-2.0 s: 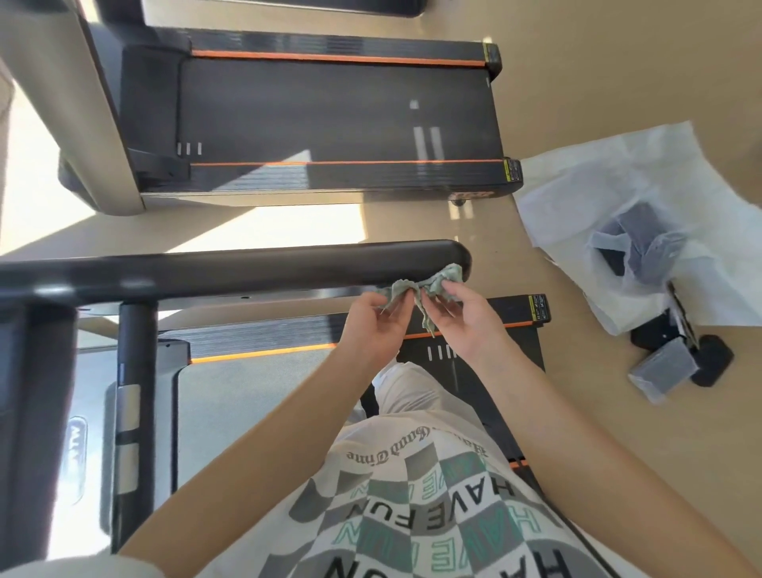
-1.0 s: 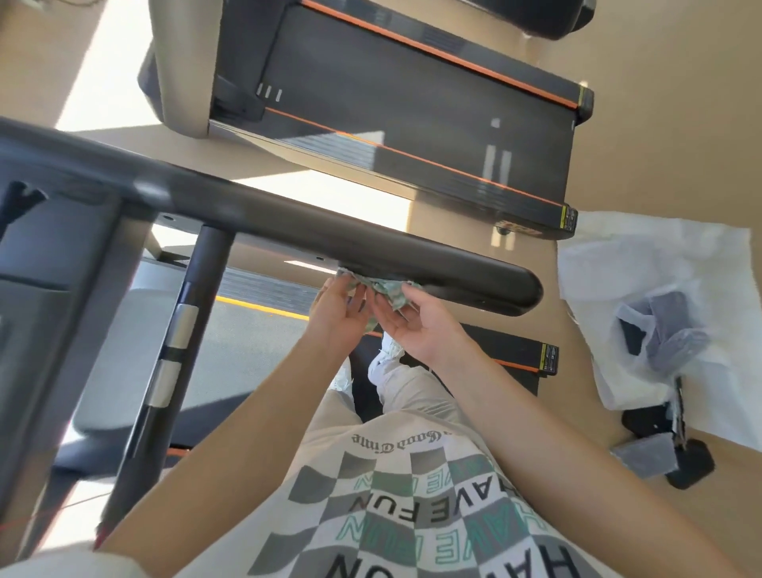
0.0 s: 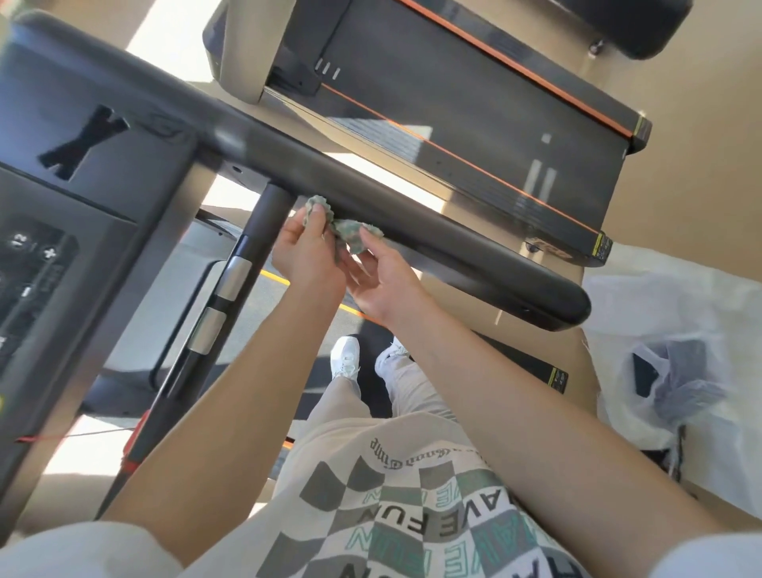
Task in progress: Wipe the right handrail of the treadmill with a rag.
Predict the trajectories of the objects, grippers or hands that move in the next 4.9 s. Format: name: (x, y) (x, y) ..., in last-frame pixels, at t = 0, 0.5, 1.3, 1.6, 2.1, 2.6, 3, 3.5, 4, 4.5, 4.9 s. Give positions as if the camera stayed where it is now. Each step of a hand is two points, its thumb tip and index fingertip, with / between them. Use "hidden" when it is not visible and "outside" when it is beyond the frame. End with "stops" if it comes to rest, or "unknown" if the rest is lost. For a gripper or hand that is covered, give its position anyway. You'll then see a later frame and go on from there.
green rag: (342, 228) (423, 276) (575, 325) (544, 283) (533, 273) (522, 358) (502, 318) (529, 329) (483, 310) (507, 320) (459, 302)
left hand: (326, 215)/(320, 213) (403, 259)/(399, 256) (545, 301)/(537, 300) (527, 271)/(531, 274) (518, 268)/(514, 265) (480, 295)/(504, 267) (453, 292)/(480, 259) (451, 294)/(482, 260) (447, 295)/(481, 261) (447, 296)/(482, 261) (424, 284)/(456, 252)
right hand: (352, 231)/(351, 235) (440, 274)/(435, 277) (599, 309)/(600, 302) (525, 319)/(537, 288) (541, 294)/(539, 281) (537, 350)/(534, 348) (552, 321)/(507, 304) (587, 345)/(549, 317) (545, 320)/(499, 293) (562, 337)/(522, 306) (515, 312)/(473, 284)

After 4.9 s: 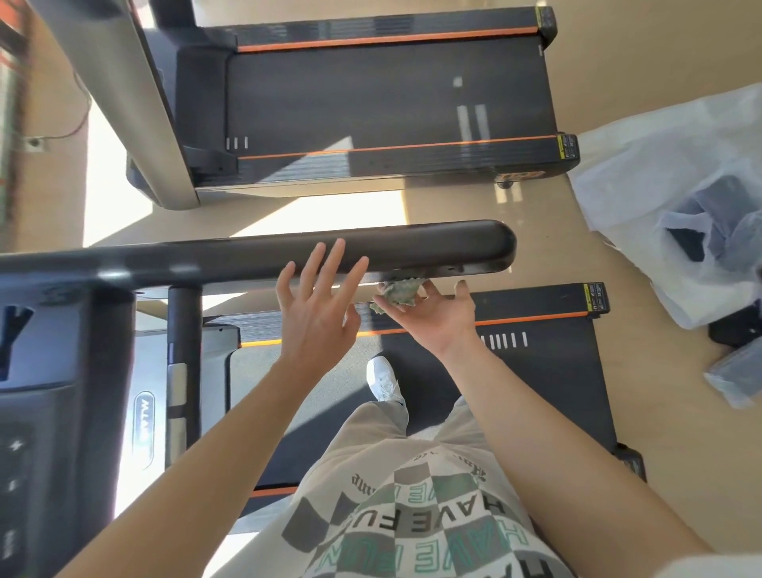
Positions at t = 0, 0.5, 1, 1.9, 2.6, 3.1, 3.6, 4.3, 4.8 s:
green rag: (400, 292) (416, 293) (402, 294) (309, 316) (343, 294) (279, 303) (297, 300) (294, 288) (452, 268)
left hand: (346, 298)/(354, 257) (328, 304)/(324, 258) (295, 307)/(281, 260) (301, 322)/(293, 310) (335, 298)/(342, 290) (250, 301)/(270, 292) (256, 295)/(291, 282) (297, 288)/(296, 278) (455, 263)/(457, 257)
right hand: (455, 273)/(404, 269) (472, 276)/(424, 268) (457, 278)/(408, 275) (321, 303)/(310, 285) (360, 253)/(372, 225) (360, 250)/(372, 224) (361, 250)/(371, 223) (365, 258)/(369, 222) (466, 283)/(446, 242)

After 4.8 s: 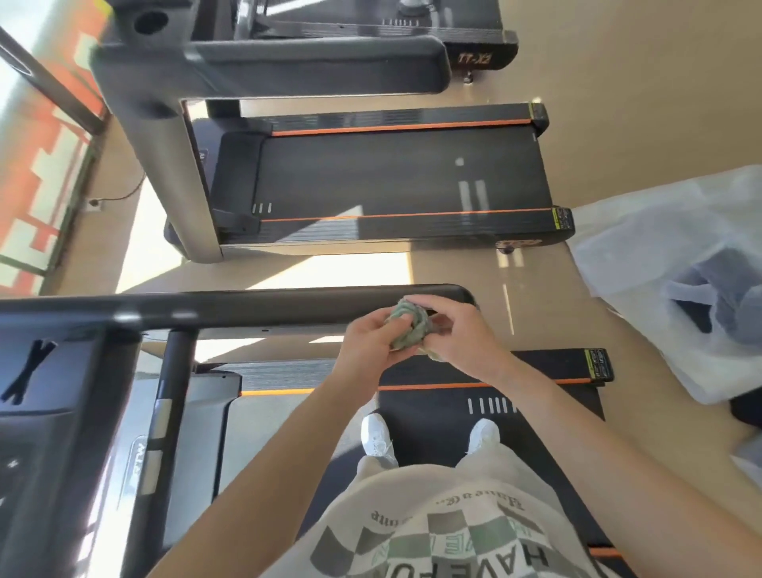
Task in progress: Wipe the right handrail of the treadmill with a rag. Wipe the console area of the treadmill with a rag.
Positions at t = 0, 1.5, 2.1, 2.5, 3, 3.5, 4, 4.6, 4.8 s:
green rag: (408, 324) (589, 143) (465, 48) (442, 35) (434, 33) (424, 46) (402, 43) (346, 44) (329, 48)
left hand: (409, 320)/(414, 315) (568, 127)/(570, 120) (446, 44)/(446, 45) (415, 51)/(415, 42) (422, 39)/(416, 41) (432, 47)/(410, 46) (393, 44)/(370, 48) (333, 42)/(315, 51) (319, 46)/(303, 60)
right hand: (420, 338)/(403, 301) (592, 126)/(590, 126) (484, 33)/(479, 37) (436, 15)/(431, 16) (430, 22)/(416, 19) (438, 44)/(409, 43) (405, 39)/(374, 38) (348, 38)/(316, 38) (329, 41)/(299, 41)

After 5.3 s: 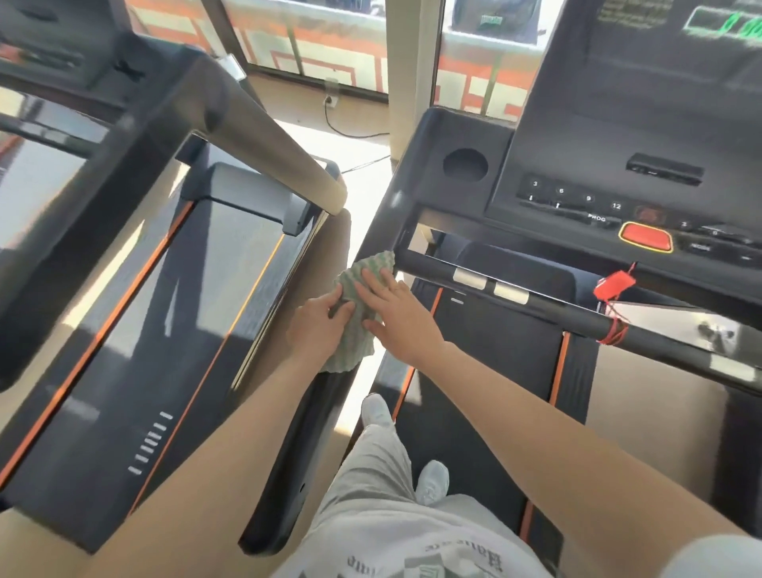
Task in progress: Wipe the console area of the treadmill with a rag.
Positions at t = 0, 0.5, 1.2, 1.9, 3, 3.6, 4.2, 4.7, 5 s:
green rag: (357, 310) (384, 247) (423, 187) (451, 151) (467, 161) (467, 140) (463, 187) (452, 189) (445, 180)
left hand: (350, 300)/(340, 281) (377, 237)/(373, 214) (412, 182)/(408, 160) (447, 155)/(446, 125) (452, 187)/(451, 175) (455, 144)/(463, 124) (454, 225)/(462, 201) (417, 206)/(417, 186) (418, 198)/(414, 189)
right hand: (366, 320)/(358, 278) (390, 249)/(394, 212) (431, 180)/(436, 150) (472, 155)/(468, 130) (461, 193)/(470, 162) (479, 158)/(479, 136) (473, 233)/(472, 210) (435, 225)/(434, 198) (436, 194)/(437, 164)

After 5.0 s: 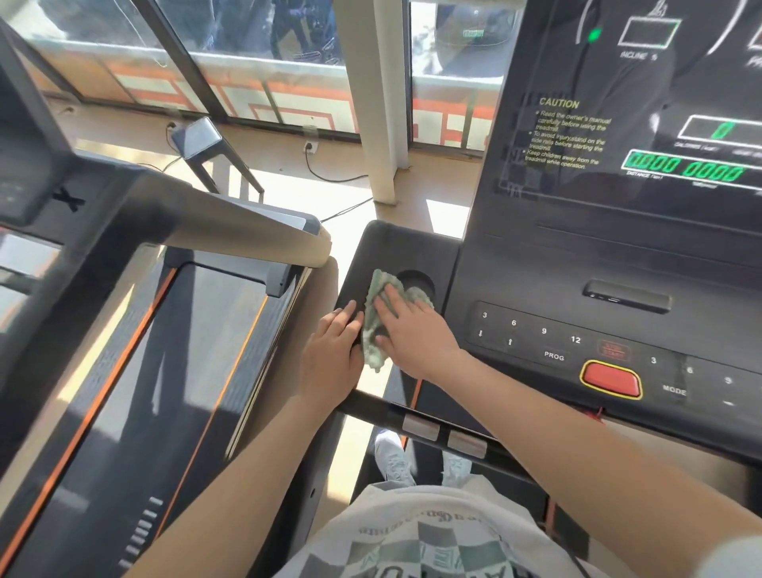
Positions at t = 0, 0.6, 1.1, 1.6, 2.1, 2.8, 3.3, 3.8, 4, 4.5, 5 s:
green rag: (387, 312) (395, 320) (385, 304) (392, 311) (391, 293) (407, 273) (402, 308) (391, 319) (418, 328) (366, 318) (331, 362)
left hand: (357, 339)/(357, 320) (357, 349)/(359, 317) (356, 359)/(357, 321) (349, 377)/(348, 331) (348, 385)/(341, 338) (343, 390)/(338, 350) (344, 390)/(338, 350) (344, 391)/(336, 350) (345, 389)/(336, 349) (339, 392)/(324, 355) (317, 391)/(312, 379)
right hand: (377, 333)/(379, 293) (398, 356)/(396, 321) (374, 327)/(375, 289) (402, 362)/(388, 327) (387, 325)/(388, 290) (398, 301)/(397, 266) (409, 346)/(395, 327) (416, 365)/(381, 337) (438, 374)/(411, 347) (384, 365)/(356, 342) (354, 367)/(335, 375)

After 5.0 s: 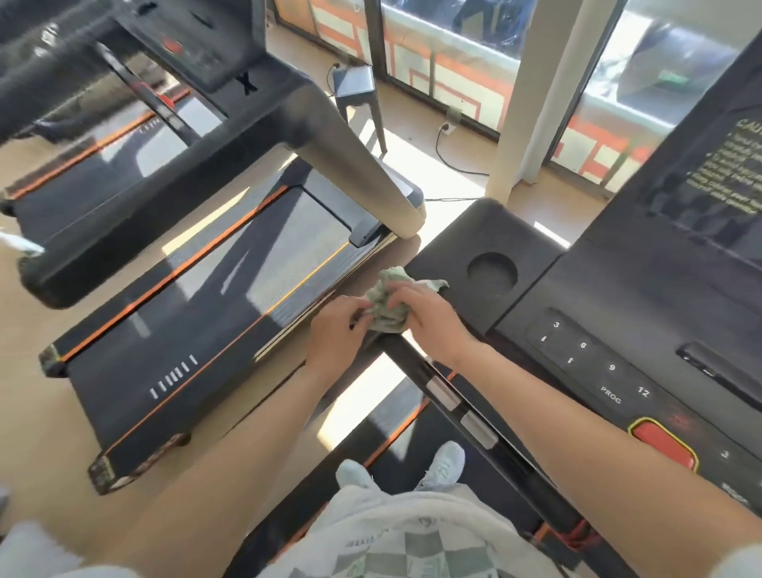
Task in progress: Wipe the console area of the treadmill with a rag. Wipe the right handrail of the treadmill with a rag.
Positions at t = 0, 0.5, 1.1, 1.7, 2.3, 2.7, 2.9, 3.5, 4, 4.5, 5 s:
green rag: (393, 298) (379, 300) (334, 357) (221, 467) (161, 527) (148, 548) (145, 553) (205, 554) (175, 563) (198, 526) (232, 500)
left hand: (369, 316)/(370, 305) (365, 321)/(364, 290) (332, 392)/(312, 349) (217, 504)/(190, 469) (166, 556)/(135, 530) (170, 558)/(140, 534) (166, 560)/(156, 554) (186, 571)/(201, 562) (163, 567)/(163, 556) (176, 547)/(190, 535) (219, 512)/(227, 505)
right hand: (411, 310)/(392, 309) (406, 326)/(392, 306) (363, 368)/(344, 339) (256, 476)/(229, 444) (186, 536)/(158, 503) (150, 557)/(126, 527) (150, 562)/(132, 549) (229, 532)/(223, 530) outside/(173, 561) (205, 535)/(202, 527) (227, 515)/(237, 503)

